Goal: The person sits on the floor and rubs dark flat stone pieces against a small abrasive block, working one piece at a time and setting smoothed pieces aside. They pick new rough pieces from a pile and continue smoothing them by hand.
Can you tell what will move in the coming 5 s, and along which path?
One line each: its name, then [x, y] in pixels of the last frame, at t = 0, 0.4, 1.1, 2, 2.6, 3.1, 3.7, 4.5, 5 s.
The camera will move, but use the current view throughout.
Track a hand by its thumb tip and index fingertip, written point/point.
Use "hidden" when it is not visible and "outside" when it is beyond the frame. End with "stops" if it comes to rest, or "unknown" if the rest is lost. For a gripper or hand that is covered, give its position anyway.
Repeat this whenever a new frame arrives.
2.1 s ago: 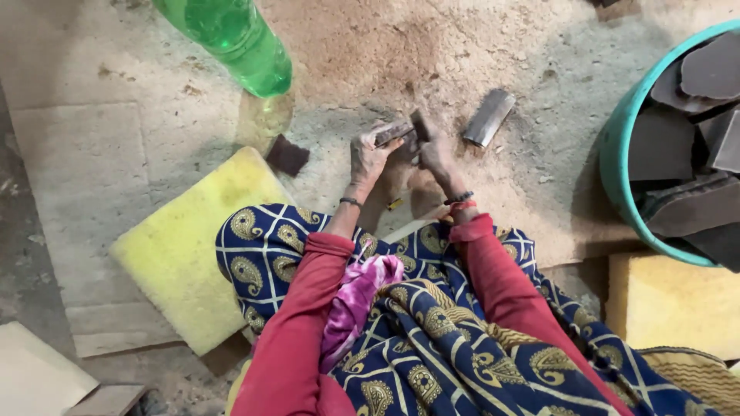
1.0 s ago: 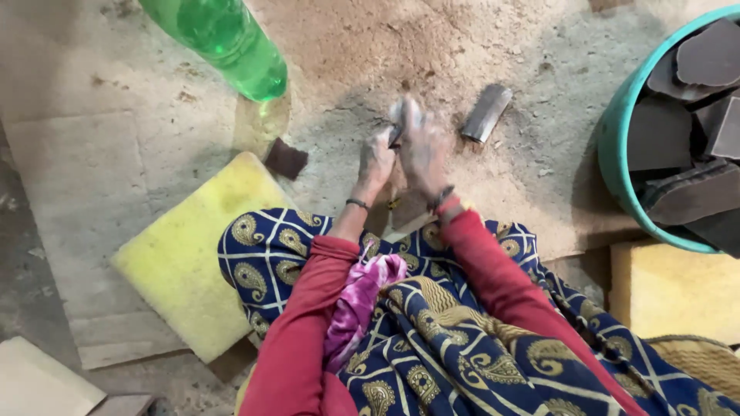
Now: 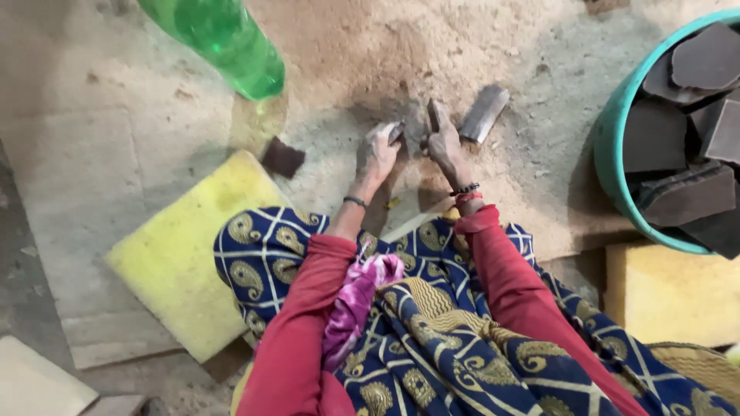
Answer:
small grey rectangular abrasive block: [434, 117] [438, 115] [414, 105] [453, 105] [423, 112] [464, 119] [426, 95] [423, 114] [416, 118]
left hand: [397, 141]/[397, 125] [391, 139]/[399, 127] stops
right hand: [430, 119]/[435, 83] [446, 101]/[435, 95] [409, 113]/[433, 95] [447, 115]/[467, 107] [416, 115]/[432, 104] [455, 126]/[475, 117] [423, 99]/[442, 92] [422, 122]/[440, 115] [411, 124]/[426, 112]

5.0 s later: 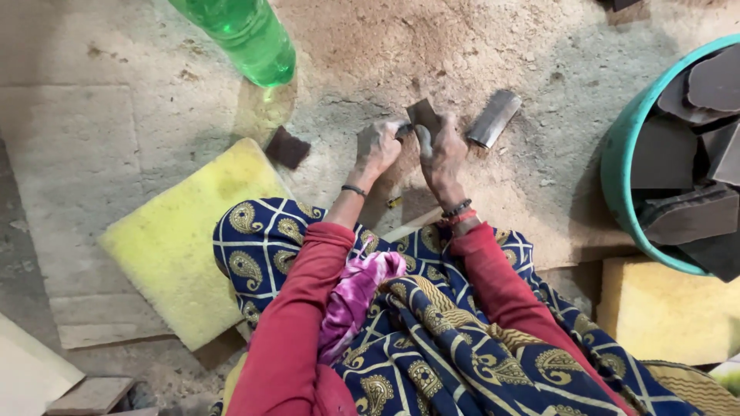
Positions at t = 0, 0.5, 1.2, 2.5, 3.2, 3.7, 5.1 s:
small grey rectangular abrasive block: [423, 117] [442, 122] [420, 104] [419, 116] [433, 98] [426, 109] [401, 113]
left hand: [394, 133]/[407, 121] [392, 128]/[402, 117] [393, 137]/[402, 125] [396, 137]/[401, 121] [391, 135]/[400, 122] [393, 137]/[401, 125] [389, 131]/[391, 128]
right hand: [418, 122]/[434, 112] [440, 129]/[457, 121] [412, 110]/[432, 103] [414, 122]/[435, 110] [429, 103]/[448, 97] [423, 113]/[440, 110] [404, 138]/[397, 107]

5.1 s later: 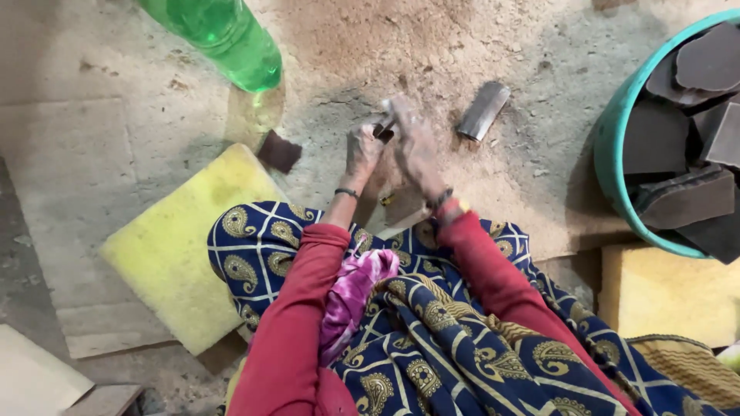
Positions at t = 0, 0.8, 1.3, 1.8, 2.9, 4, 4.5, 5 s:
dark flat arch-shaped stone piece: [384, 128] [379, 125] [366, 144] [397, 119] [379, 130] [381, 108] [379, 132] [379, 139]
small grey rectangular abrasive block: [393, 110] [395, 106] [367, 126] [423, 103] [400, 121] [410, 149] [420, 159] [420, 159]
left hand: [382, 129]/[385, 126] [382, 128]/[380, 121] [378, 126]/[378, 127] [401, 126]/[401, 105] [375, 137]/[375, 126] [371, 111]/[362, 79] [342, 106]/[358, 102] [352, 117]/[381, 109]
right hand: [398, 135]/[388, 104] [405, 132]/[391, 96] [393, 138]/[379, 109] [419, 132]/[414, 91] [408, 151]/[392, 109] [414, 133]/[419, 110] [416, 115]/[407, 114] [353, 135]/[361, 96]

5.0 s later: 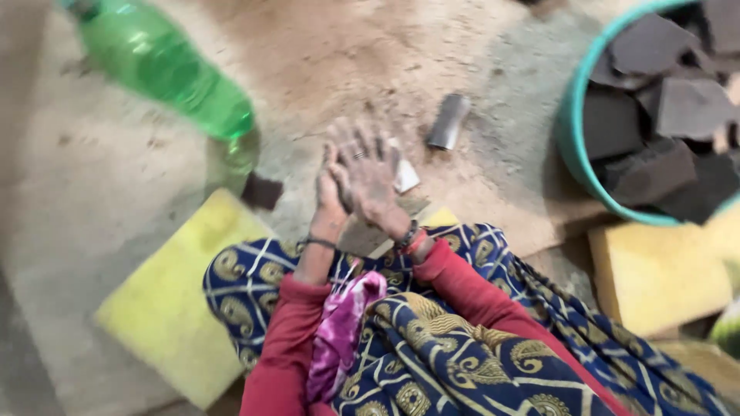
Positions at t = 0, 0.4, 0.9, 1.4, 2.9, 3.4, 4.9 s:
dark flat arch-shaped stone piece: [357, 164] [358, 169] [666, 92] hidden hidden hidden hidden
small stack of dark brown stone pieces: hidden hidden hidden hidden [466, 21] [370, 132] [370, 132]
dark grey square-ended stone piece: hidden hidden hidden hidden outside outside [332, 137]
left hand: [328, 147]/[355, 135] [327, 139]/[338, 139] [308, 138]/[317, 136] [323, 151]/[331, 153] [350, 182]/[356, 184] [340, 167]/[343, 166] [324, 141]/[322, 133]
right hand: [332, 163]/[334, 127] [371, 144]/[364, 147] [700, 85]/[705, 89] [528, 84]/[530, 67] [478, 39]/[487, 21] [386, 111]/[379, 96] [361, 132]/[369, 113]

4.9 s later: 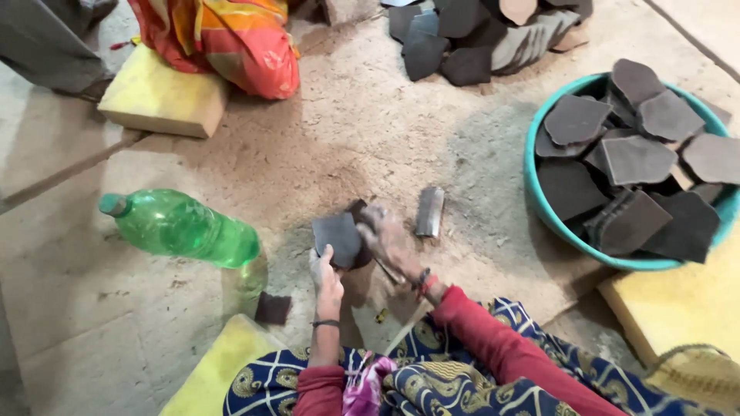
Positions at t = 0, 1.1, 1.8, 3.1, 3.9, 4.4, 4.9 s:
small grey rectangular abrasive block: [392, 269] [388, 250] [409, 232] [355, 219] [366, 255] stops
small stack of dark brown stone pieces: [361, 231] [338, 248] [318, 258] stops
dark grey square-ended stone piece: [336, 238] [314, 238] [361, 233] [371, 243] [383, 233] stops
left hand: [330, 243]/[327, 237] [321, 251]/[317, 246] [355, 244]/[354, 239] [375, 256]/[377, 246] [377, 258]/[378, 250] stops
right hand: [360, 229]/[364, 211] [394, 246]/[400, 222] [414, 221]/[414, 217] [372, 224]/[355, 212] [387, 270]/[366, 250] stops

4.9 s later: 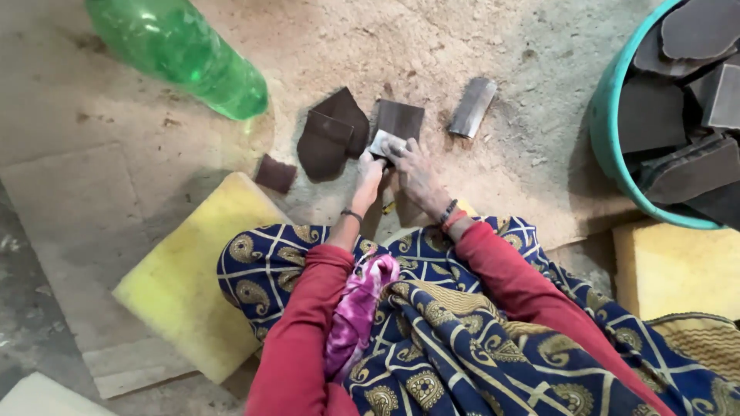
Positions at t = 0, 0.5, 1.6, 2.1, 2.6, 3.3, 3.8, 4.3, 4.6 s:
small grey rectangular abrasive block: [387, 144] [393, 142] [404, 139] [407, 139] [405, 133] [392, 124] [381, 136] [380, 133] [386, 91]
left hand: [388, 154]/[389, 146] [388, 151]/[388, 143] [393, 146]/[391, 144] [397, 143]/[393, 137] [394, 144]/[392, 135] [385, 137]/[377, 128] [386, 142]/[379, 133] [388, 141]/[380, 129] [390, 139]/[377, 125]
right hand: [397, 169]/[382, 141] [404, 164]/[389, 141] [408, 161]/[402, 134] [412, 162]/[403, 141] [408, 157]/[402, 135] [401, 146]/[386, 123] [391, 162]/[378, 135] [390, 156]/[376, 135] [395, 109]/[381, 90]

